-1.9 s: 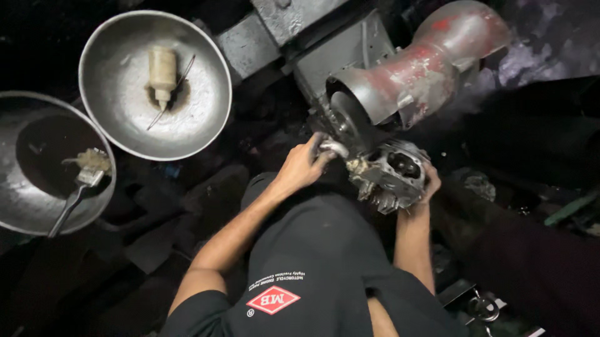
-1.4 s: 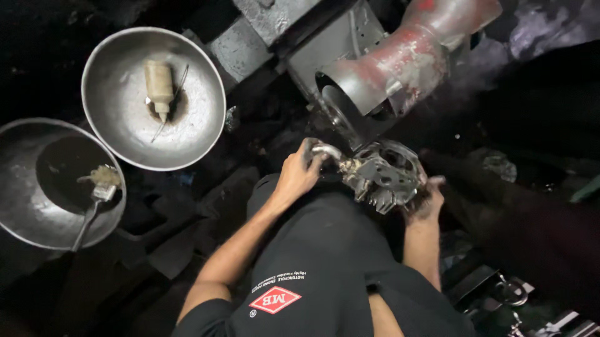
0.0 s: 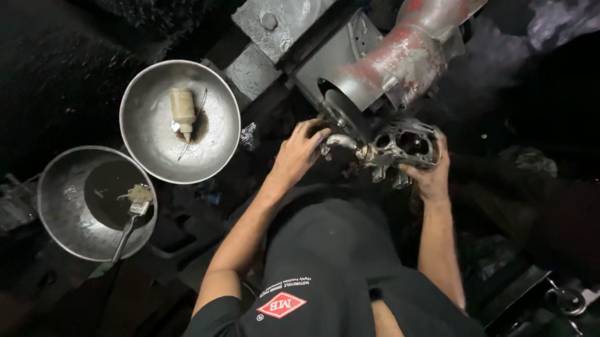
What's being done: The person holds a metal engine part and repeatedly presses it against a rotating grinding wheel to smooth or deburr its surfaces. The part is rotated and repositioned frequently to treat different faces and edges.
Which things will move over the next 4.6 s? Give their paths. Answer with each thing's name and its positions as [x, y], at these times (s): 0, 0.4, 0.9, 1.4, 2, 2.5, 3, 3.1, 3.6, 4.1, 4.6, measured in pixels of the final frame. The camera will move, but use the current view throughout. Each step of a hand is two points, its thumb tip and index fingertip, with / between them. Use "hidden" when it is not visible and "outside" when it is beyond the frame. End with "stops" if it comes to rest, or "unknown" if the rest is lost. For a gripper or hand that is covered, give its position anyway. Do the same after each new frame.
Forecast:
metal cylinder head with curved intake pipe: [399, 153] [394, 152] [400, 172] [383, 147] [401, 134] [388, 162] [378, 143] [384, 155] [410, 169] [396, 163] [390, 152]
left hand: [319, 154]/[327, 134] [318, 146]/[330, 125] [321, 155]/[329, 143] [320, 142]/[319, 128] [323, 136]/[321, 121] [319, 139]/[320, 134] [310, 121]/[311, 124] [316, 124]/[311, 118] [382, 123]/[390, 138] [376, 112]/[376, 124] [359, 127]/[365, 124]
right hand: [397, 169]/[423, 131] [396, 165]/[416, 131] [413, 186]/[457, 154] [398, 135]/[393, 135] [425, 123]/[418, 128] [454, 157]/[417, 137] [401, 136]/[395, 133] [410, 150]/[403, 139] [422, 190]/[439, 169] [406, 187]/[404, 179] [413, 157]/[404, 146]

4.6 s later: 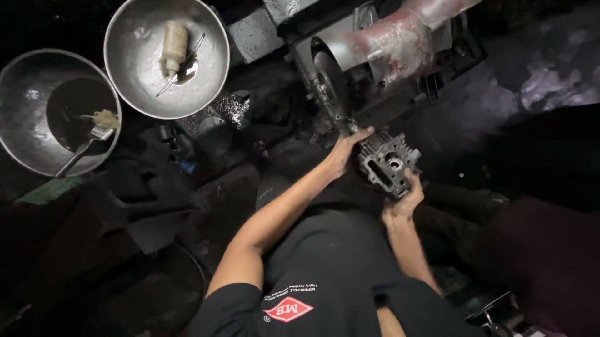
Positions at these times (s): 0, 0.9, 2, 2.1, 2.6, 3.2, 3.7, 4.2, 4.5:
metal cylinder head with curved intake pipe: [388, 163] [357, 167] [380, 173] [378, 172] [362, 168] [381, 179] stops
left hand: [367, 130]/[372, 129] [350, 128]/[319, 126] [371, 142]/[373, 135] [361, 140]/[363, 134] [348, 135]/[348, 134] [364, 140]/[376, 141] [357, 148]/[370, 148] [365, 143]/[383, 153] [362, 143]/[378, 150]
right hand: [408, 173]/[402, 161] [386, 157]/[364, 154] [397, 175]/[400, 163] [394, 171]/[395, 163] [383, 163]/[378, 156] [396, 176]/[403, 167] [389, 177]/[401, 167] [399, 168]/[418, 158] [404, 176]/[416, 170]

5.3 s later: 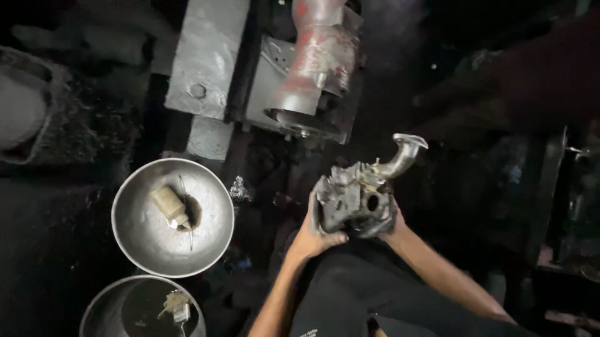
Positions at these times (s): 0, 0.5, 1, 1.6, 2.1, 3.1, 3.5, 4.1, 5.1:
metal cylinder head with curved intake pipe: [354, 199] [315, 185] [315, 174] [284, 188] [285, 178] [297, 196] [288, 186] [316, 187] [299, 194]
left hand: [348, 237]/[320, 173] [306, 196]/[308, 179] [301, 181]/[312, 170] [290, 204]/[254, 173] [294, 199]/[250, 179] [299, 218]/[256, 194] [294, 210]/[247, 189] [313, 221]/[280, 189] [281, 221]/[273, 197]
right hand: [375, 190]/[360, 176] [354, 141]/[352, 145] [339, 135]/[339, 141] [340, 145]/[349, 151] [329, 126]/[322, 122] [336, 131]/[331, 135] [322, 126]/[320, 135] [348, 159]/[329, 164] [354, 132]/[342, 146]

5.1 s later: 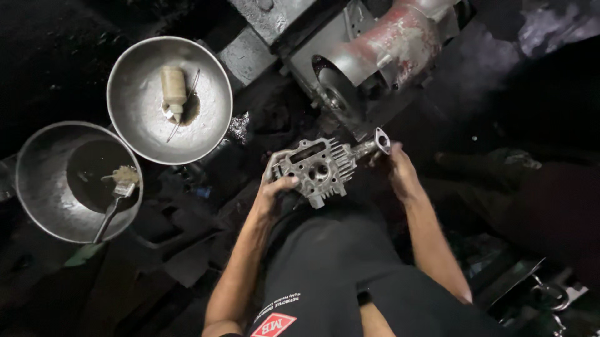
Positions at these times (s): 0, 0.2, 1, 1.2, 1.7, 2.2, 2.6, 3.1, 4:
metal cylinder head with curved intake pipe: [316, 169] [313, 150] [312, 158] [310, 161] [317, 146] [340, 146] [316, 157] [310, 152] [355, 171]
left hand: [291, 182]/[293, 157] [299, 160]/[292, 140] [314, 193]/[301, 161] [309, 198]/[302, 165] [305, 183]/[310, 155] [323, 174]/[332, 149] [304, 191]/[314, 168] [296, 187]/[310, 174] [333, 205]/[355, 208]
right hand: [396, 144]/[375, 151] [376, 124]/[366, 129] [358, 118]/[346, 114] [352, 116]/[343, 115] [365, 118]/[359, 115] [394, 116]/[387, 115] [360, 123]/[354, 123] [357, 118]/[348, 118] [400, 170]/[378, 149]

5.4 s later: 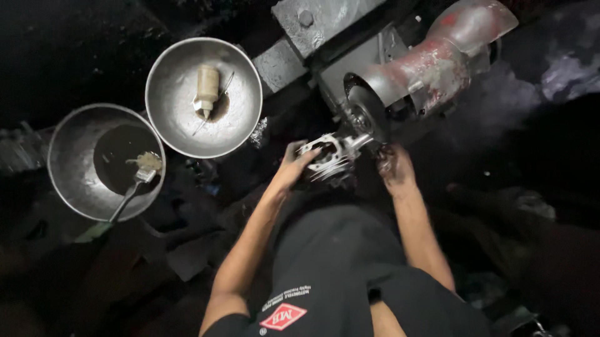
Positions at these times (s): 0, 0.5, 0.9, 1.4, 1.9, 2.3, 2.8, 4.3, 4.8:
metal cylinder head with curved intake pipe: [326, 159] [319, 161] [330, 157] [334, 157] [338, 155] [339, 157] [345, 163] [345, 184] [330, 166]
left hand: [318, 149]/[308, 142] [324, 155]/[307, 130] [327, 160]/[308, 128] [329, 163]/[310, 131] [333, 170]/[316, 136] [335, 183]/[326, 150] [338, 190]/[336, 162] [307, 160]/[337, 169] [295, 155]/[319, 159]
right hand: [393, 140]/[387, 141] [385, 147]/[378, 144] [395, 137]/[385, 134] [398, 131]/[387, 133] [398, 130]/[391, 129] [394, 129]/[391, 134] [396, 131]/[394, 129] [369, 214]/[368, 155] [383, 147]/[377, 149]

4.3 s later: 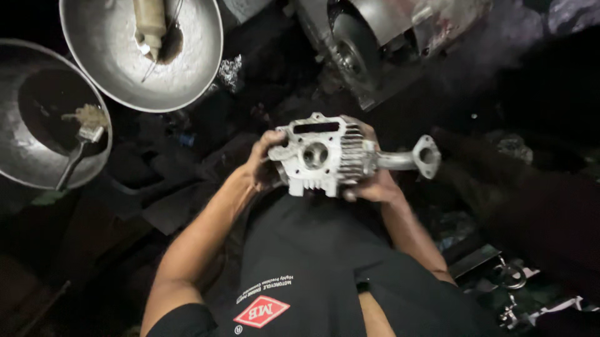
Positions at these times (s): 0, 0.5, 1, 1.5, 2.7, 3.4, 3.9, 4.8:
metal cylinder head with curved intake pipe: [323, 156] [309, 130] [308, 124] [295, 139] [319, 111] [330, 112] [300, 138] [304, 134]
left hand: [280, 128]/[315, 136] [267, 121]/[296, 122] [267, 121]/[296, 116] [275, 158]/[276, 129] [292, 145]/[296, 113] [305, 161]/[298, 120] [288, 176]/[291, 145] [284, 163]/[281, 107]
right hand: [348, 192]/[350, 122] [369, 106]/[363, 108] [364, 96]/[355, 93] [372, 107]/[359, 114] [405, 96]/[392, 97] [405, 98]/[399, 88] [359, 103]/[355, 97] [404, 134]/[395, 125]

